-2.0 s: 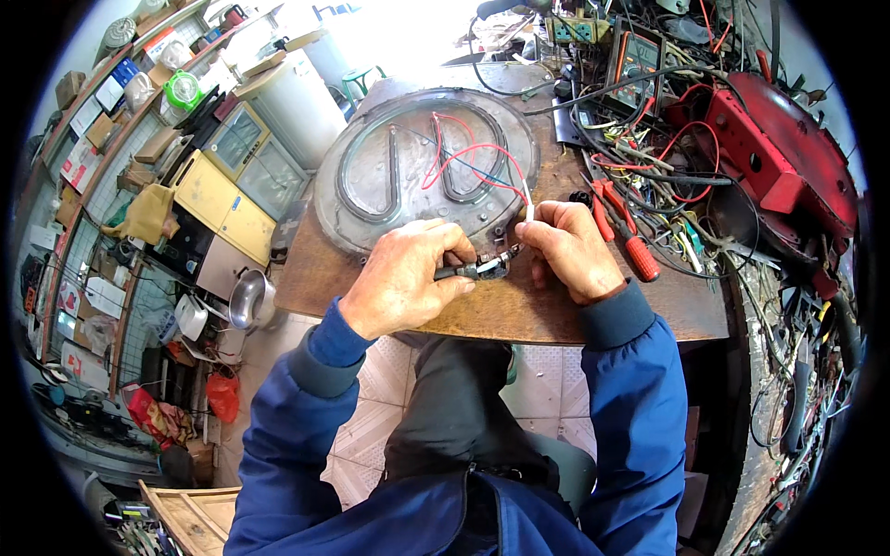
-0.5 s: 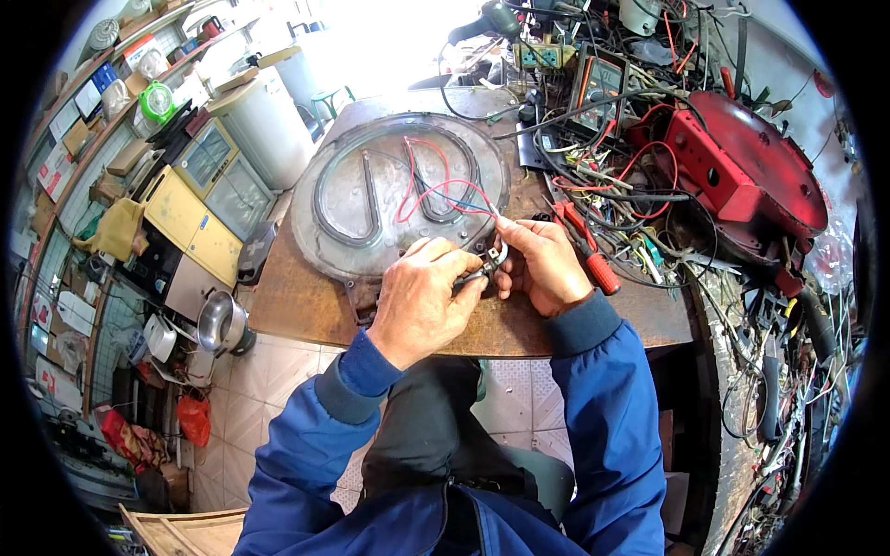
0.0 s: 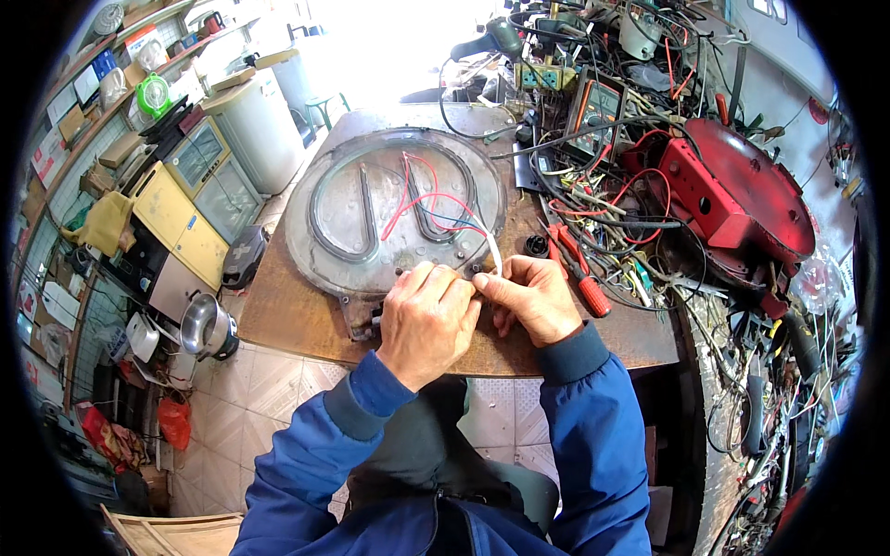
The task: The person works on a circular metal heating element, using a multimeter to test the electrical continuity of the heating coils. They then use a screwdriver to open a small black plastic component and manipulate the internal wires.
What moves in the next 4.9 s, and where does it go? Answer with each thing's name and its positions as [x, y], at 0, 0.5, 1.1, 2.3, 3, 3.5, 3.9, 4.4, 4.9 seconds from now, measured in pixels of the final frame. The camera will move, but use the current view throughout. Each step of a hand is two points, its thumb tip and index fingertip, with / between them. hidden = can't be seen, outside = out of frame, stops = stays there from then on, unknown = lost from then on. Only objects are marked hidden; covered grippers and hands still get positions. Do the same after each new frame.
colored wire bundle with white sleeve: [495, 254] [490, 253] [500, 247] [509, 226] [509, 236] [492, 248] [496, 242] [493, 231] [491, 237]
left hand: [472, 302]/[467, 292] [471, 304]/[465, 292] [473, 312]/[467, 287] [451, 321]/[446, 300] [471, 301]/[465, 291] [465, 299]/[455, 293] [469, 299]/[458, 296] [471, 299]/[459, 297] [477, 296]/[462, 278]
right hand: [478, 275]/[490, 293] [481, 277]/[486, 292] [502, 257]/[495, 274] [515, 221]/[511, 234] [520, 213]/[507, 228] [470, 278]/[471, 289] [491, 245]/[487, 270] [493, 210]/[490, 232] [492, 206]/[483, 230]

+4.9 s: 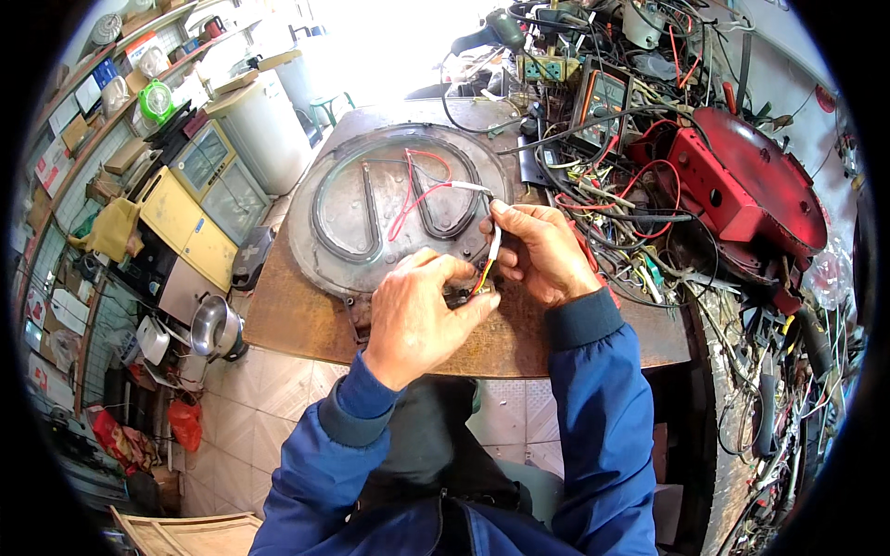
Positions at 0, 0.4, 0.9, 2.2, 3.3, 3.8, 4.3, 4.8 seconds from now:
colored wire bundle with white sleeve: [495, 234] [493, 235] [490, 218] [450, 198] [461, 194] [466, 199] [475, 206] [496, 214]
long black plastic component: [456, 296] hidden hidden [440, 312] stops
left hand: [482, 296]/[466, 277] [485, 284]/[479, 275] [485, 291]/[478, 288] [458, 286]/[463, 277] [450, 286]/[457, 278] [461, 287]/[464, 281] [474, 293]/[469, 284] [466, 286]/[465, 274]
right hand: [496, 201]/[487, 227] [482, 218]/[479, 247] [481, 185]/[480, 210] [480, 226]/[468, 227] [478, 250]/[468, 244] [480, 253]/[481, 253] [488, 256]/[488, 254] [497, 243]/[503, 252]

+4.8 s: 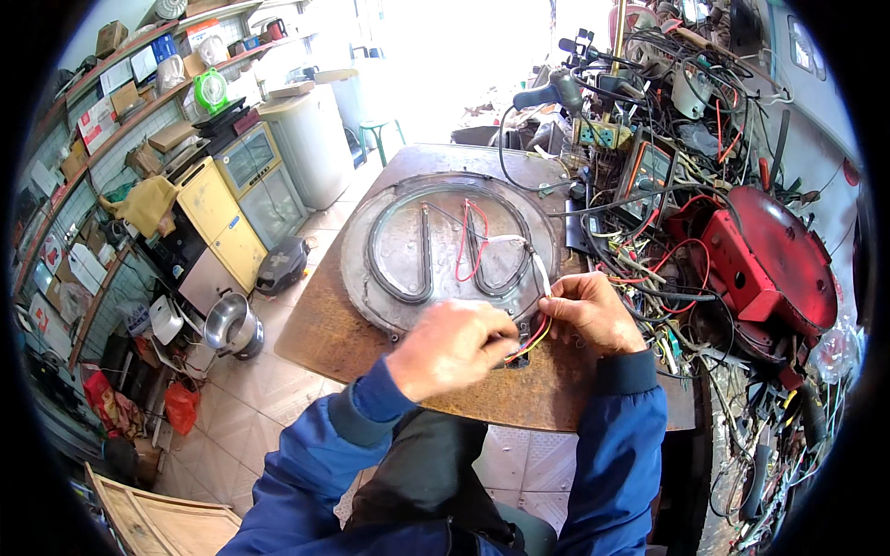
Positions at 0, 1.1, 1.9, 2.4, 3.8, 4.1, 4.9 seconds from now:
colored wire bundle with white sleeve: [541, 275] [535, 266] [523, 260] [517, 261] [534, 287] [528, 295] [527, 294]
long black plastic component: [481, 361] [481, 361] [481, 361] [481, 361] [496, 343] [489, 364] [487, 365]
left hand: [506, 340]/[506, 328] [437, 240]/[436, 227] [494, 336]/[493, 334] [486, 335]/[487, 329] [502, 360]/[512, 345] [493, 366]/[501, 349] [499, 367]/[502, 352]
right hand: [538, 303]/[542, 311] [535, 306]/[539, 310] [527, 286]/[524, 298] [524, 298]/[528, 304] [532, 357]/[532, 347] [531, 374]/[530, 362] [527, 378]/[530, 370]

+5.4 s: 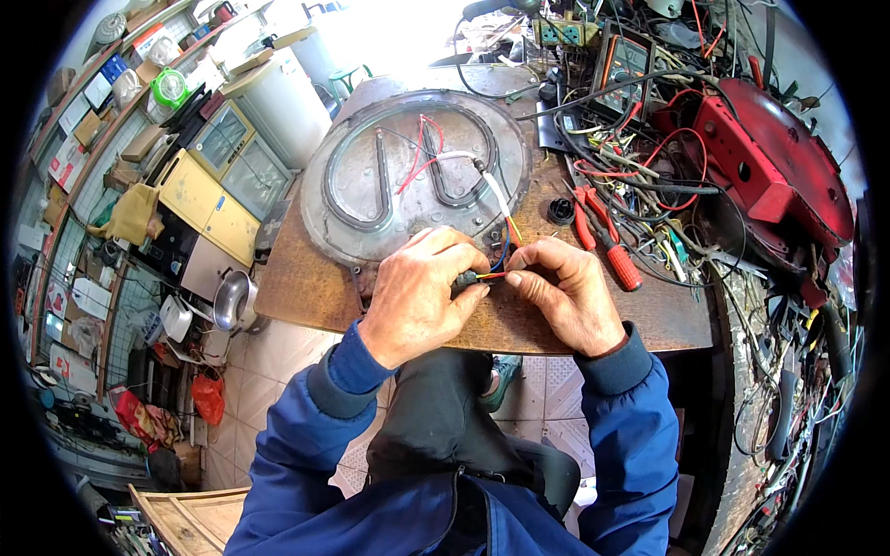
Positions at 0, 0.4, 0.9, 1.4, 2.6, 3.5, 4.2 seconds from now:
right hand: [511, 280]/[513, 272] [505, 279]/[504, 270] [505, 288]/[506, 275] [511, 290]/[512, 277] [511, 286]/[514, 272] [517, 278]/[518, 266] [532, 269]/[527, 245]

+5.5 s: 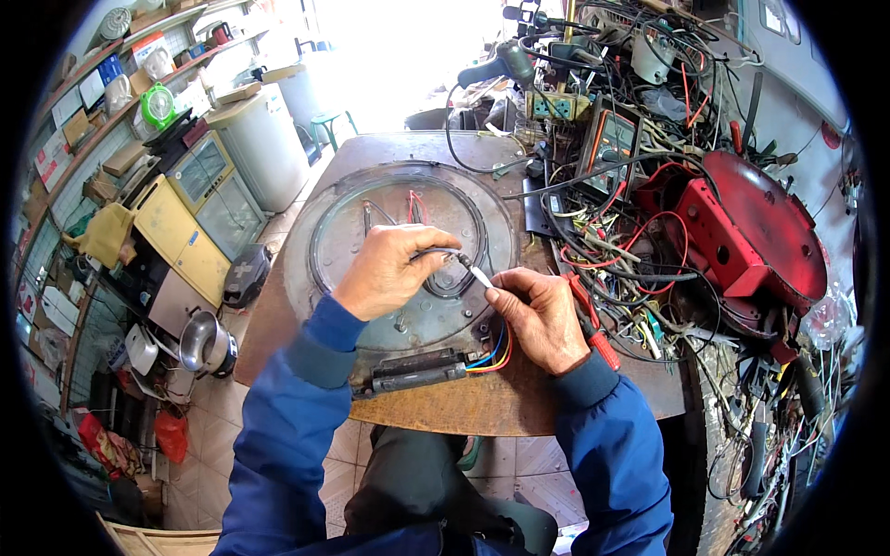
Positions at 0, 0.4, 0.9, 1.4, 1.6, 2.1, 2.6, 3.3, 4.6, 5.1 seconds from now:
colored wire bundle with white sleeve: [481, 278] [482, 275] [483, 284] [466, 292] [458, 284] [447, 272] [443, 268] [448, 268] [473, 270] [481, 269]
left hand: [443, 260]/[454, 244] [444, 259]/[446, 254] [463, 279]/[479, 258] [473, 262]/[451, 260] [469, 249]/[441, 253] [453, 234]/[429, 239] [450, 235]/[424, 240] [452, 237]/[428, 241] [444, 261]/[465, 236] [417, 243]/[429, 213]
right hand: [490, 293]/[492, 289] [497, 285]/[487, 295] [483, 302]/[486, 310] [462, 317]/[491, 332] [458, 319]/[487, 331] [481, 313]/[466, 312] [498, 299]/[478, 302] [500, 290]/[493, 297] [491, 292]/[490, 291] [494, 288]/[499, 295]

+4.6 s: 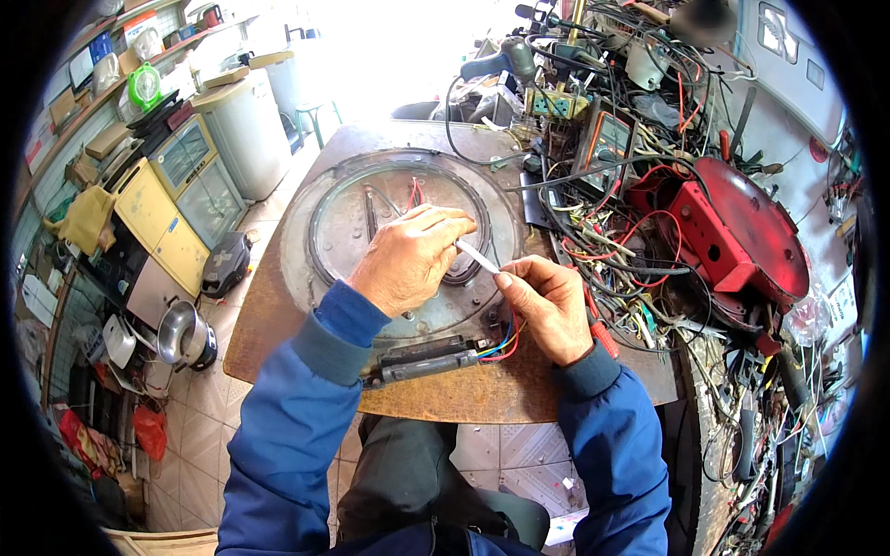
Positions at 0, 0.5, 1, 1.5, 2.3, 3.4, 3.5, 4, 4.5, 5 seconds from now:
colored wire bundle with white sleeve: [478, 259] [484, 257] [484, 253] [485, 256] [482, 261] [480, 260] [458, 270] [480, 263] [458, 270] [458, 270]
left hand: [448, 249]/[472, 224] [421, 230]/[435, 200] [452, 241]/[454, 217] [411, 226]/[427, 198] [420, 246]/[423, 222] [353, 190]/[357, 179] [350, 193]/[353, 182] [328, 198]/[329, 193] [333, 201]/[332, 196] [335, 187]/[334, 182]
right hand: [498, 280]/[495, 280] [498, 277]/[501, 284] [500, 271]/[499, 287] [502, 279]/[500, 291] [500, 288]/[500, 300] [493, 290]/[493, 298] [478, 301]/[480, 301] [475, 313]/[494, 298] [530, 260]/[537, 260] [538, 261]/[539, 257]

